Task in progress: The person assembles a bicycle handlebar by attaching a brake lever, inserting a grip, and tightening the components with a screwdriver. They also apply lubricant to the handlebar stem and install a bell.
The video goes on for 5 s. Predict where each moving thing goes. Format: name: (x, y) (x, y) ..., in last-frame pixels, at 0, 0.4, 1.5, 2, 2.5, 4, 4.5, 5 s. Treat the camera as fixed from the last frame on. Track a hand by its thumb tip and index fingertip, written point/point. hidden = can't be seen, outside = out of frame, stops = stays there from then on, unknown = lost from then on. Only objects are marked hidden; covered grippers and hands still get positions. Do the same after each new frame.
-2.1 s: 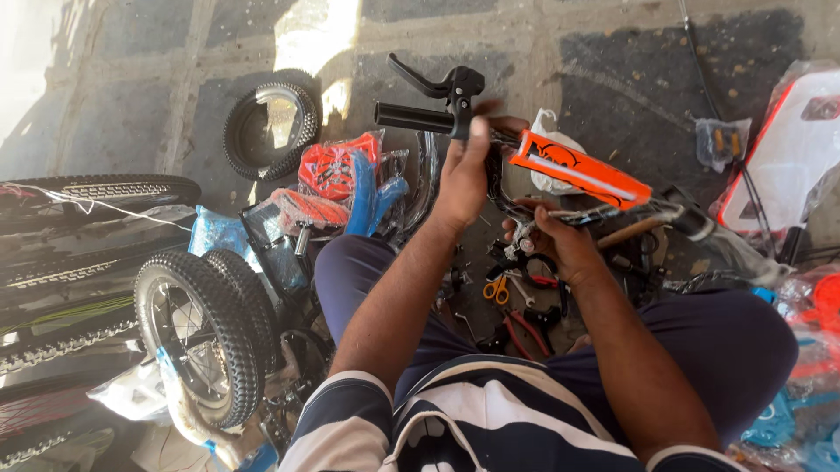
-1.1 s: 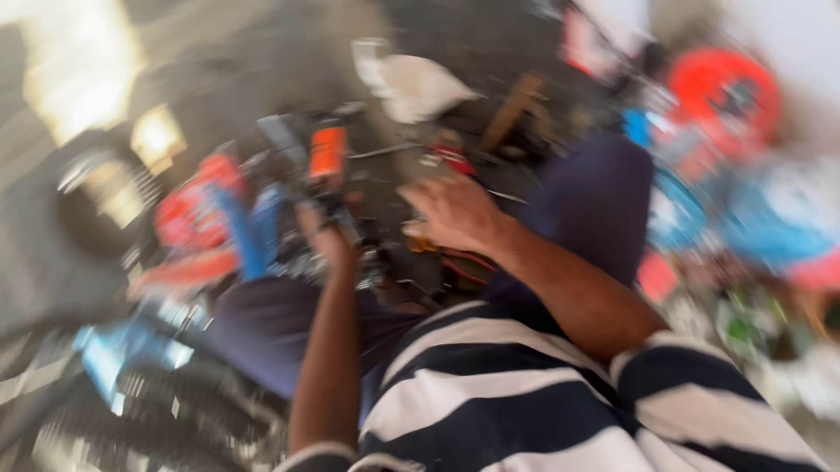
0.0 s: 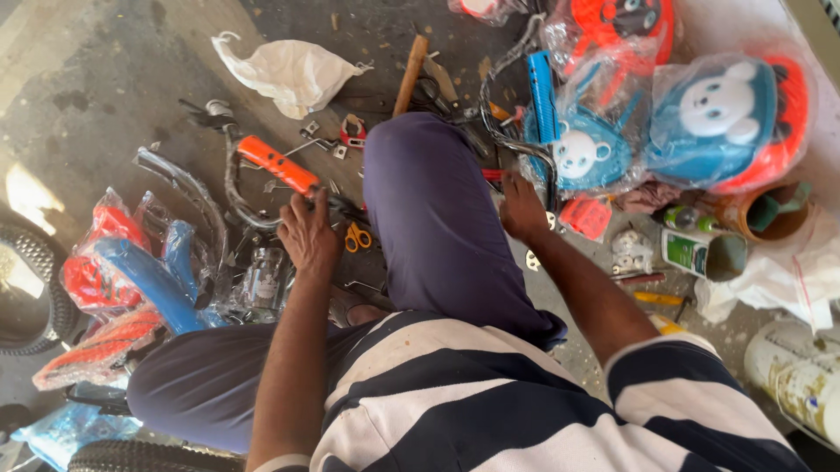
handlebar with orange pad and brake levers: (277, 165) (295, 140) stops
gray plastic-wrapped handlebar grip: hidden hidden (339, 180) (331, 246) (316, 248) (278, 253) (272, 251) (295, 241)
lubricant bottle with green cap and label: (686, 218) (686, 218) (686, 218) (686, 218) (686, 218) (279, 276) (256, 288) (269, 286)
left hand: (349, 226)/(321, 192) (342, 223)/(320, 213) (346, 209)/(346, 201) (345, 249)/(322, 243) (337, 253)/(305, 233) (294, 260)/(257, 239) (288, 260)/(244, 234) (293, 244)/(267, 226)
right hand: (501, 202)/(506, 172) (504, 148)/(517, 132) (417, 222)/(410, 193) (568, 207)/(579, 201) (647, 220)/(684, 175) (353, 253)/(302, 231) (339, 263)/(282, 240) (347, 264)/(293, 238)

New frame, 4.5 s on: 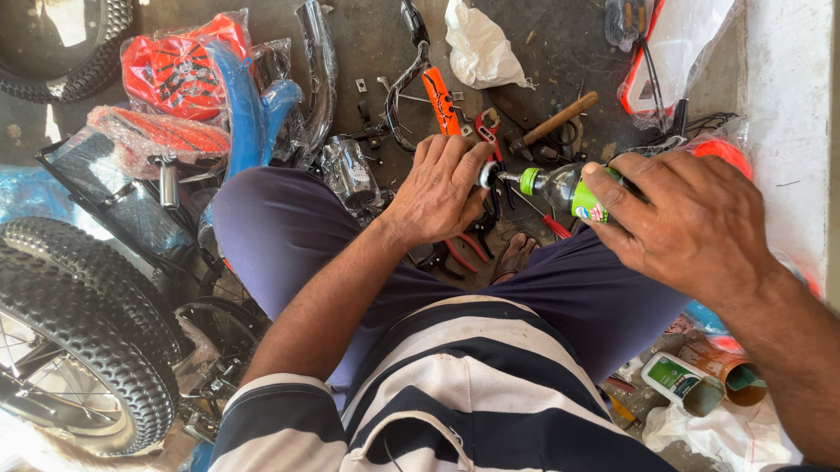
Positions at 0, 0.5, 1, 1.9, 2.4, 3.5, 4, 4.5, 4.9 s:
gray plastic-wrapped handlebar grip: (486, 174) (479, 180) (485, 177) (477, 190) (475, 196) (452, 173) (457, 168) (559, 183) (621, 121)
lubricant bottle with green cap and label: (577, 193) (571, 198) (574, 196) (811, 233) (729, 302) (656, 354) (655, 355) hidden hidden
left hand: (480, 191)/(488, 146) (466, 181)/(475, 153) (469, 173)/(481, 149) (479, 183)/(487, 156) (486, 189)/(487, 165) (468, 185)/(460, 158) (478, 179)/(465, 150) (572, 209)/(564, 166) (475, 174)/(481, 144)
right hand: (597, 219)/(592, 173) (590, 225)/(585, 177) (593, 223)/(589, 174) (741, 240)/(773, 198) (687, 294)/(740, 291) (643, 332)/(680, 349) (641, 344)/(675, 367) (622, 231)/(677, 186) (612, 136)/(625, 103)

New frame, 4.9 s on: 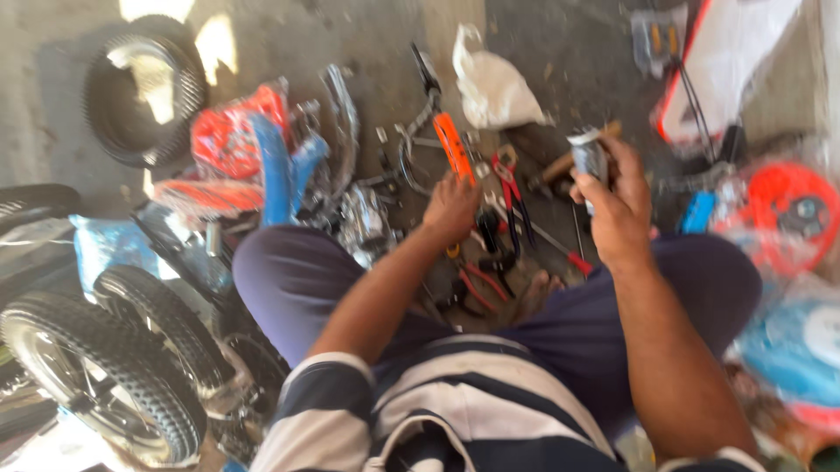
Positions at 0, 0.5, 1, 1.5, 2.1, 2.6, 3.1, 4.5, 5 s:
handlebar with orange pad and brake levers: (454, 148) (446, 159) (410, 142) (451, 268) (466, 277) (469, 273) (435, 272) stops
gray plastic-wrapped handlebar grip: (588, 161) (611, 163) (632, 202) (644, 282) (666, 239) (689, 216) (693, 271) (636, 315) (625, 328)
left hand: (474, 210)/(479, 181) (473, 219)/(475, 213) (479, 155)/(482, 119) (507, 281)/(466, 269) (535, 279)/(504, 264) (533, 272)/(513, 237) (543, 286)/(516, 257) (526, 294)/(506, 280) (530, 304)/(509, 281)
right hand: (579, 177)/(592, 142) (589, 161)/(599, 154) (625, 197)/(638, 163) (599, 295)/(629, 248) (621, 250)/(644, 216) (641, 242)/(655, 208) (655, 305)/(684, 254) (628, 309)/(647, 282) (634, 345)/(646, 293)

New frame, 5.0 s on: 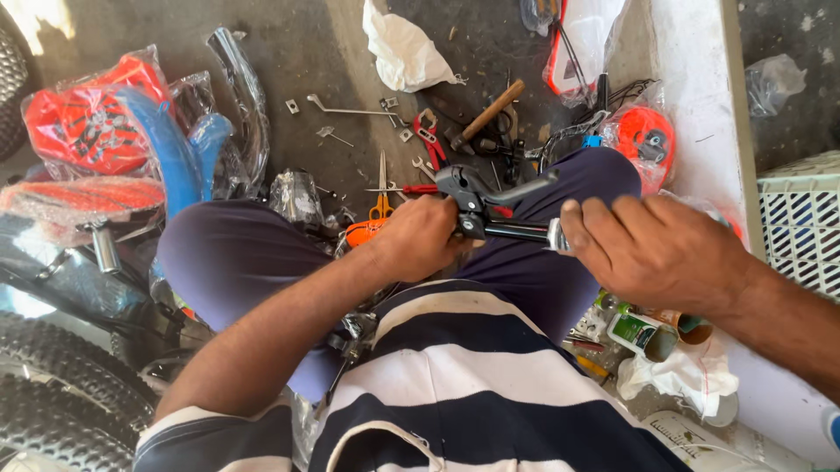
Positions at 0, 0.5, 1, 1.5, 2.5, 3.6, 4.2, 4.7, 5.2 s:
handlebar with orange pad and brake levers: (371, 232) (367, 231) (363, 228) (359, 231) (364, 233) (394, 226) (384, 225) (361, 237) (383, 240)
gray plastic-wrapped handlebar grip: (564, 236) (536, 224) (516, 231) (536, 220) (512, 216) (499, 195) (502, 187) (512, 208) (560, 242)
left hand: (468, 244)/(444, 227) (468, 242)/(443, 232) (465, 242)/(438, 234) (460, 234)/(436, 222) (462, 235)/(443, 223) (455, 230)/(409, 213) (437, 176)/(427, 208) (469, 225)/(452, 212) (463, 251)/(466, 231)
right hand: (573, 249)/(578, 201) (515, 245)/(539, 221) (511, 248)/(513, 208) (525, 247)/(531, 207) (482, 233)/(491, 202) (531, 213)/(545, 162) (523, 212)/(531, 155) (482, 247)/(475, 176) (512, 245)/(478, 181)

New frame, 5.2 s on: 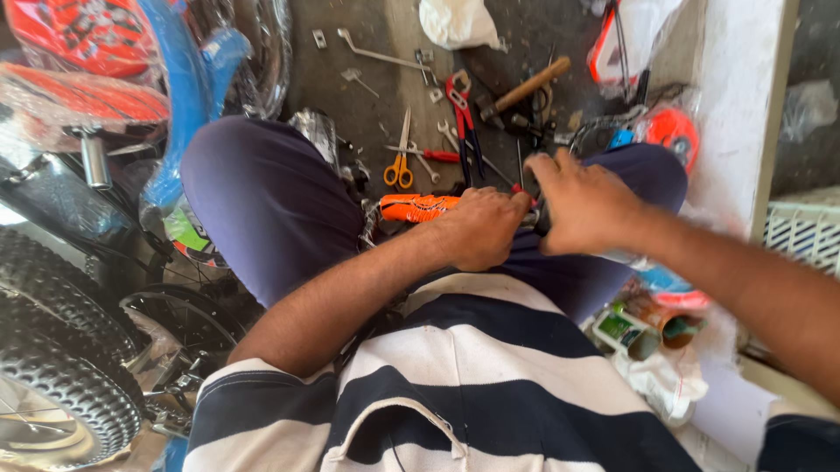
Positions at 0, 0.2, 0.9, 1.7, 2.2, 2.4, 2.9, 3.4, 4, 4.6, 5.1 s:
handlebar with orange pad and brake levers: (423, 208) (422, 207) (416, 208) (427, 204) (430, 199) (435, 194) (558, 137) (501, 61) (453, 103) (434, 154) (435, 154)
gray plastic-wrapped handlebar grip: (610, 243) (623, 258) (588, 222) (607, 214) (596, 209) (595, 191) (495, 86) outside (211, 14) (217, 61) (222, 53)
left hand: (503, 235)/(509, 215) (505, 237)/(512, 216) (511, 224)/(515, 204) (537, 227)/(510, 206) (535, 227)/(508, 206) (532, 219)/(507, 195) (537, 148)/(536, 108) outside outside/(327, 1) (355, 41)/(357, 62) (355, 41)/(352, 50)
right hand: (554, 237)/(534, 167) (551, 238)/(531, 165) (578, 252)/(600, 202) (586, 230)/(591, 199) (565, 223)/(582, 196) (573, 196)/(571, 173) (512, 200)/(526, 113) (527, 116)/(537, 89) (534, 196)/(569, 92) (507, 229)/(508, 171) (507, 212)/(525, 157)

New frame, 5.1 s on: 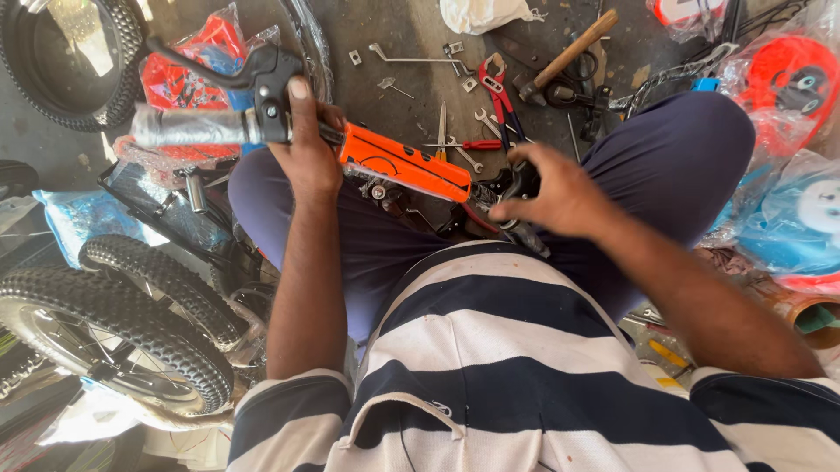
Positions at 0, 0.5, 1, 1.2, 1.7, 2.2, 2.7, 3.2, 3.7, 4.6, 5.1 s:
handlebar with orange pad and brake levers: (406, 165) (407, 151) (402, 156) (403, 153) (395, 98) (354, 65) (338, 75) (346, 119) (342, 134) (350, 139) (348, 144)
gray plastic-wrapped handlebar grip: (194, 127) (205, 101) (201, 131) (200, 127) (203, 77) (238, 76) (263, 105) (262, 160) (269, 160) (287, 170) (289, 170)
red-handled screwdriver: (471, 144) hidden hidden hidden hidden (468, 133) (454, 145) (328, 138) (324, 143) (348, 159) (338, 164)
left hand: (301, 85)/(308, 89) (308, 70)/(271, 50) (278, 83)/(273, 70) (278, 75)/(270, 65) (298, 45)/(286, 24) (306, 38)/(264, 34) (312, 67)/(270, 63) (315, 112)/(271, 116) (321, 120)/(279, 123) (337, 131)/(299, 127) (339, 133)/(299, 128)
right hand: (494, 209)/(515, 147) (435, 212)/(423, 161) (427, 204)/(438, 175) (426, 202)/(438, 171) (482, 60)/(487, 24) (494, 150)/(488, 141) (478, 156)/(477, 148) (390, 162)/(376, 130) (386, 165)/(355, 139) (399, 188)/(380, 164) (395, 176)/(383, 161)

